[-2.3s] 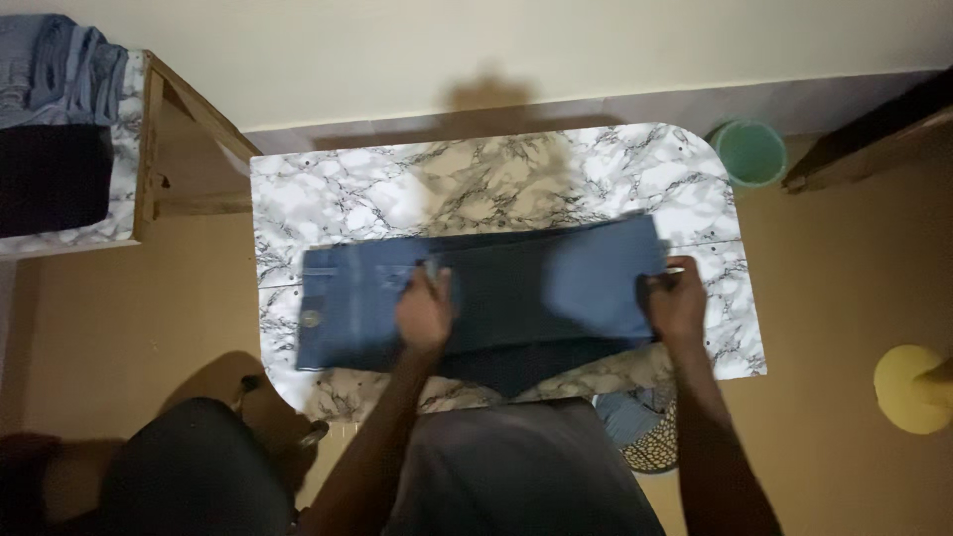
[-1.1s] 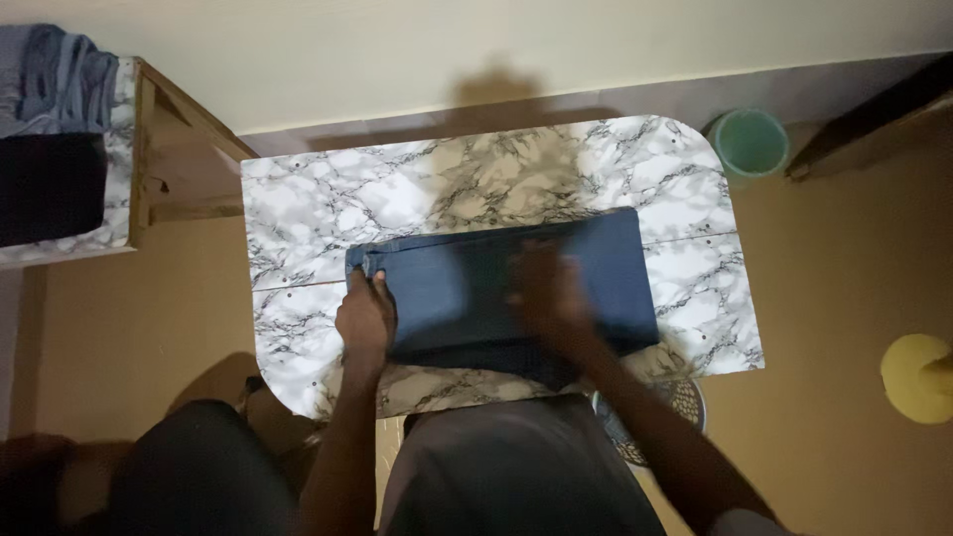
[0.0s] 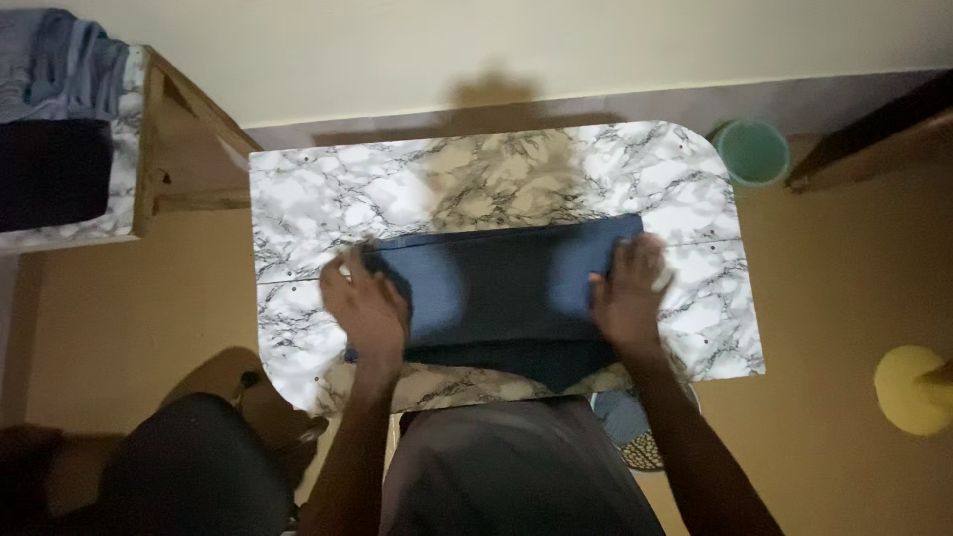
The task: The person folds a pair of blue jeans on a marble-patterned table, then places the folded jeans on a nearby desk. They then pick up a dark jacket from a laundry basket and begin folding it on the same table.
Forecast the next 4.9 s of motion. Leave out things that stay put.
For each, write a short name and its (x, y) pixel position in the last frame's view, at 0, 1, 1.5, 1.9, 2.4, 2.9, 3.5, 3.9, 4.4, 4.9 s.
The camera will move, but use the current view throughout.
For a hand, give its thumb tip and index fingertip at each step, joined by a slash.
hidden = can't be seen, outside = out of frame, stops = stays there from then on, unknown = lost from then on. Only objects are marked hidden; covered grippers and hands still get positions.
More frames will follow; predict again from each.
blue jeans: (499, 298) (499, 298) (499, 298) (499, 298) (499, 298) (497, 306) (500, 306) (485, 308) (490, 307) (480, 305)
left hand: (381, 274)/(362, 253) (471, 285)/(439, 247) (527, 308)/(510, 267) (547, 336)/(533, 289) (571, 288)/(561, 243) (559, 334)/(542, 245) (560, 344)/(553, 244) (551, 292)/(554, 243) (513, 280)/(509, 239) (506, 265)/(486, 236)
right hand: (587, 272)/(620, 237) (591, 264)/(621, 232) (581, 307)/(604, 275) (582, 311)/(609, 283) (643, 318)/(658, 298) (630, 315)/(643, 299) (619, 319)/(621, 296) (566, 335)/(576, 288) (524, 342)/(544, 288) (511, 340)/(521, 309)

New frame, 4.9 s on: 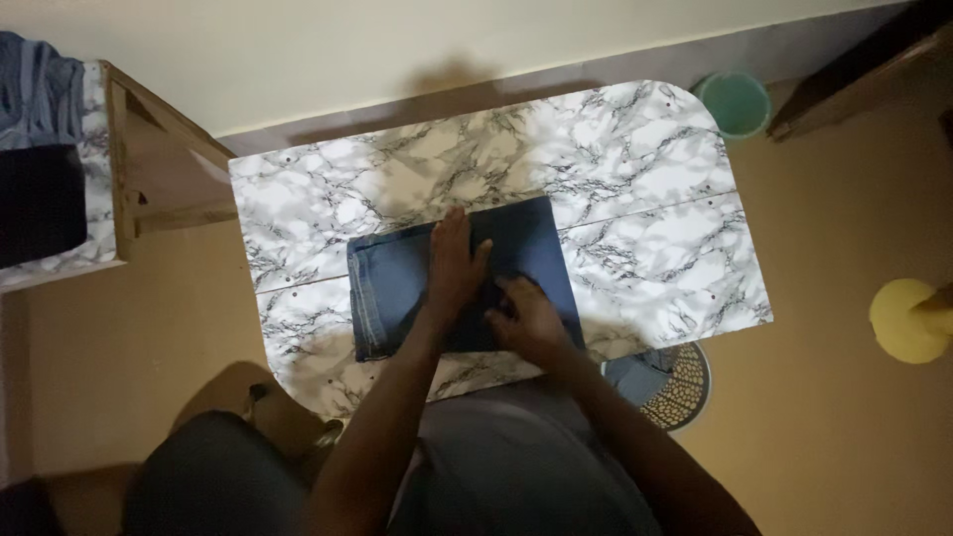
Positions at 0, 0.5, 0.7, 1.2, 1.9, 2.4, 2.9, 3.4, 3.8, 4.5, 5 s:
blue jeans: (462, 281) (457, 276) (457, 276) (457, 276) (457, 276) (463, 280) (467, 281) (546, 266) (504, 267) (495, 273) (495, 292)
left hand: (486, 242)/(463, 214) (521, 252)/(513, 213) (520, 253)/(513, 213) (515, 240)/(509, 199) (479, 242)/(464, 247) (482, 246)/(467, 247) (476, 263)/(472, 229) (522, 244)/(517, 222) (495, 230)/(518, 236) (434, 254)/(429, 256) (452, 241)/(436, 257)
right hand: (498, 315)/(505, 284) (531, 252)/(527, 218) (526, 253)/(531, 217) (530, 271)/(545, 232) (525, 286)/(544, 244) (554, 270)/(564, 258) (543, 290)/(549, 267) (592, 261)/(610, 238) (523, 283)/(533, 251) (457, 319)/(459, 294) (509, 269)/(509, 237)

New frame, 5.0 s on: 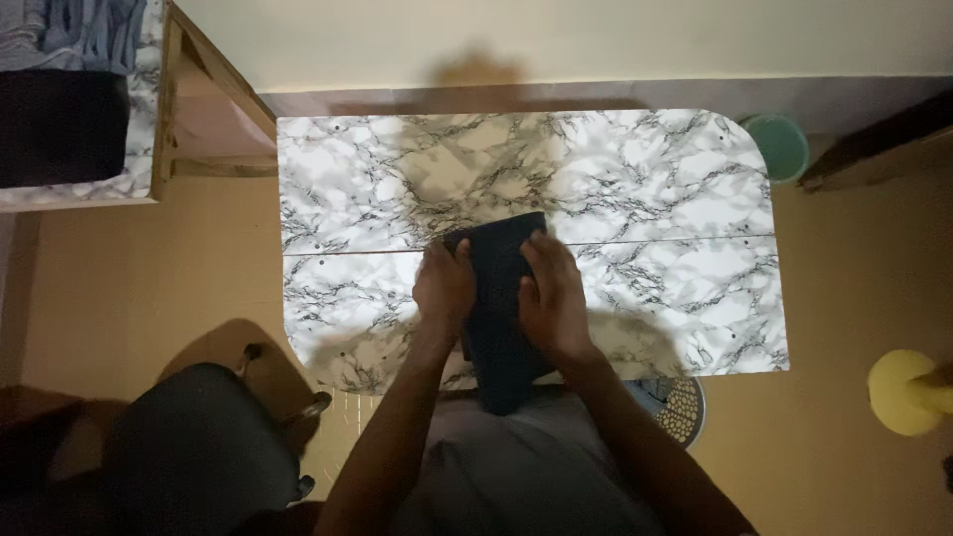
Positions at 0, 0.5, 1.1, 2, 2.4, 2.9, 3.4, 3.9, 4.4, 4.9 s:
blue jeans: (500, 301) (502, 298) (594, 261) (584, 253) (582, 257) (588, 266) (586, 269) (599, 300) (618, 292) (587, 298)
left hand: (465, 241)/(445, 253) (460, 239)/(444, 242) (512, 289)/(501, 277) (599, 265)/(560, 205) (600, 271)/(568, 207) (572, 252)/(572, 212) (556, 256)/(521, 196) (540, 261)/(514, 260) (578, 253)/(583, 273) (539, 265)/(550, 266)
right hand: (518, 280)/(524, 248) (491, 289)/(504, 245) (557, 254)/(579, 216) (657, 231)/(662, 246) (662, 256)/(660, 284) (587, 234)/(601, 205) (594, 249)/(611, 214) (629, 290)/(632, 257) (654, 334)/(671, 311) (560, 370)/(565, 349)

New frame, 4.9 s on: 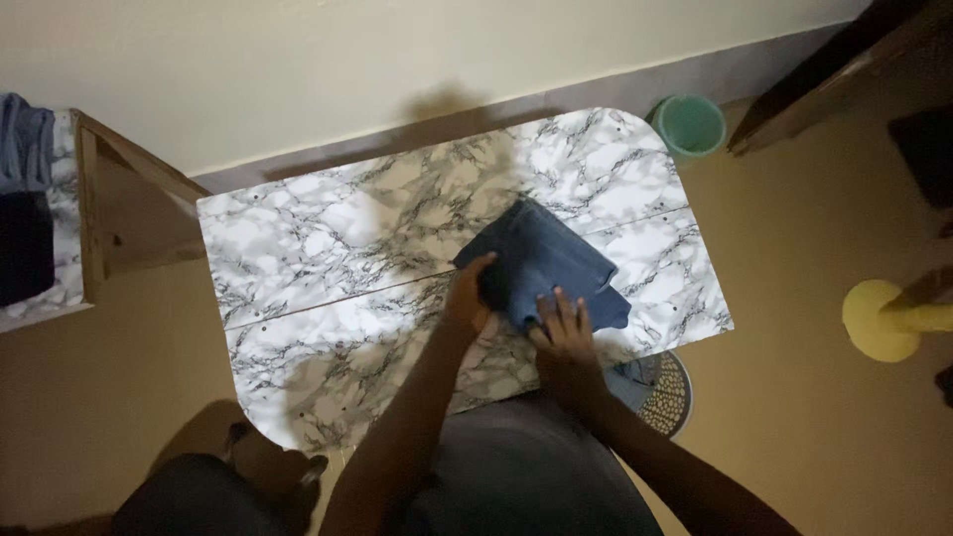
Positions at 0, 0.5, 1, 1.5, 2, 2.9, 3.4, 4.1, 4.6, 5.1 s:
blue jeans: (539, 272) (548, 268) (548, 268) (548, 268) (547, 288) (448, 320) (372, 371) (206, 460) (60, 471) outside
left hand: (491, 252)/(505, 252) (516, 229)/(492, 209) (541, 232)/(498, 191) (537, 230)/(492, 196) (515, 245)/(479, 250) (388, 304)/(388, 318) (294, 375)/(316, 371) (131, 504)/(171, 465) outside/(5, 503) outside
right hand: (532, 347)/(532, 326) (526, 283)/(542, 244) (543, 292)/(567, 254) (589, 322)/(612, 290) (619, 302)/(616, 308) (500, 310)/(512, 284) (421, 343)/(430, 300) (264, 416)/(257, 354) (158, 377)/(152, 341) (54, 323)/(20, 343)

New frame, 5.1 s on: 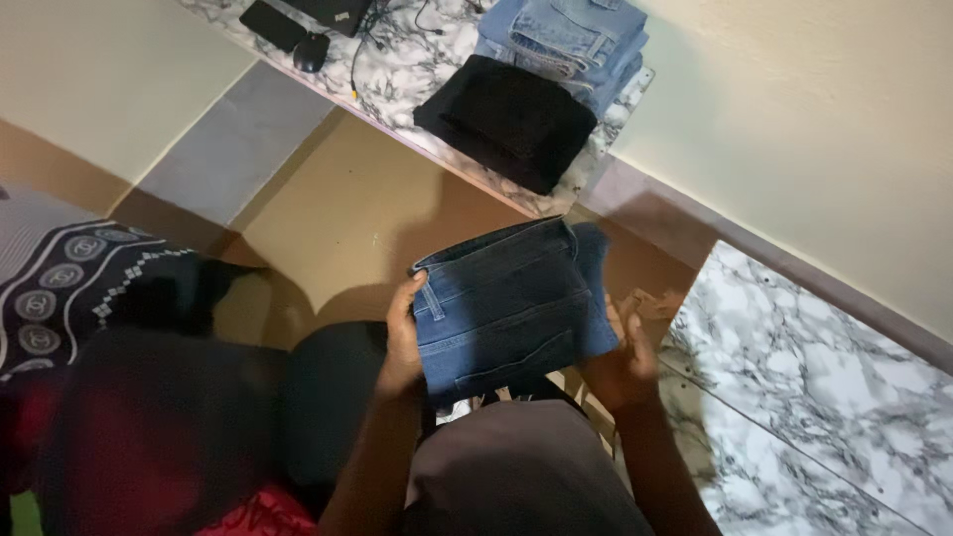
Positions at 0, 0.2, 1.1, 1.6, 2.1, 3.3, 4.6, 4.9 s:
blue jeans: (509, 308) (503, 270) (554, 196) (570, 131) (590, 109) (612, 130) stops
left hand: (416, 275)/(442, 281) (410, 246)/(440, 247) (438, 125)/(504, 132) (503, 128)/(510, 127) (520, 117)/(529, 125) (597, 108)/(602, 78) (632, 173)/(646, 161) (593, 317)/(612, 317)
right hand: (631, 315)/(583, 293) (590, 308)/(550, 294) (609, 256)/(597, 217) (667, 161)/(652, 146) (620, 143)/(669, 125) (618, 123)/(649, 99) (624, 224)/(650, 208) (598, 329)/(618, 325)

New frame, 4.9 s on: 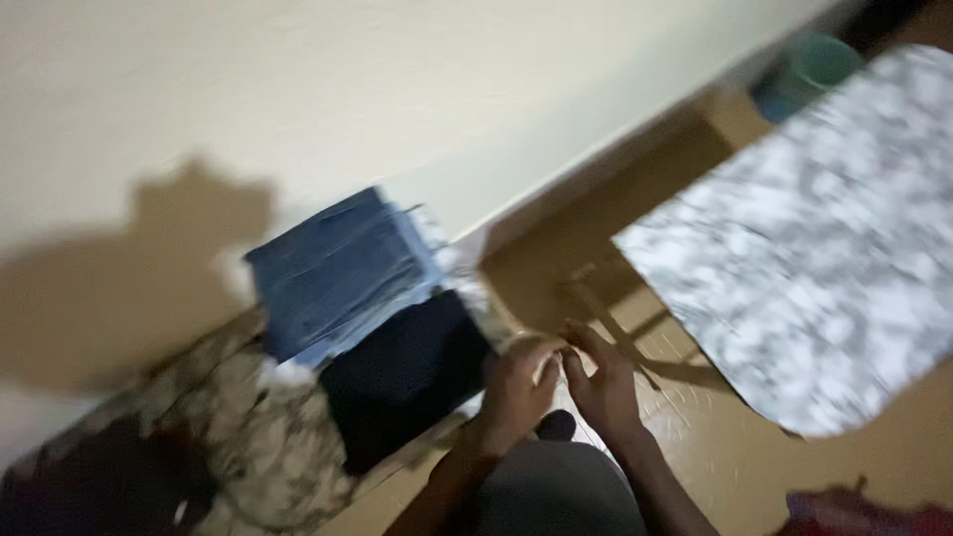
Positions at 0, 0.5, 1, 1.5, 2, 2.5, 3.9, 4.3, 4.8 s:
dark grey-blue jacket: hidden hidden (816, 343) (816, 343) (816, 343) (816, 343) (816, 343) (816, 343) (835, 357)
left hand: (556, 358)/(559, 335) (632, 441)/(645, 423) (724, 528)/(735, 524) (848, 529)/(849, 531) outside outside (946, 355)/(925, 356) (842, 354)/(837, 349) (839, 367)/(828, 350)
right hand: (566, 351)/(565, 325) (686, 473)/(693, 450) outside outside outside outside (952, 396)/outside (854, 374)/(863, 363) (855, 369)/(852, 363)

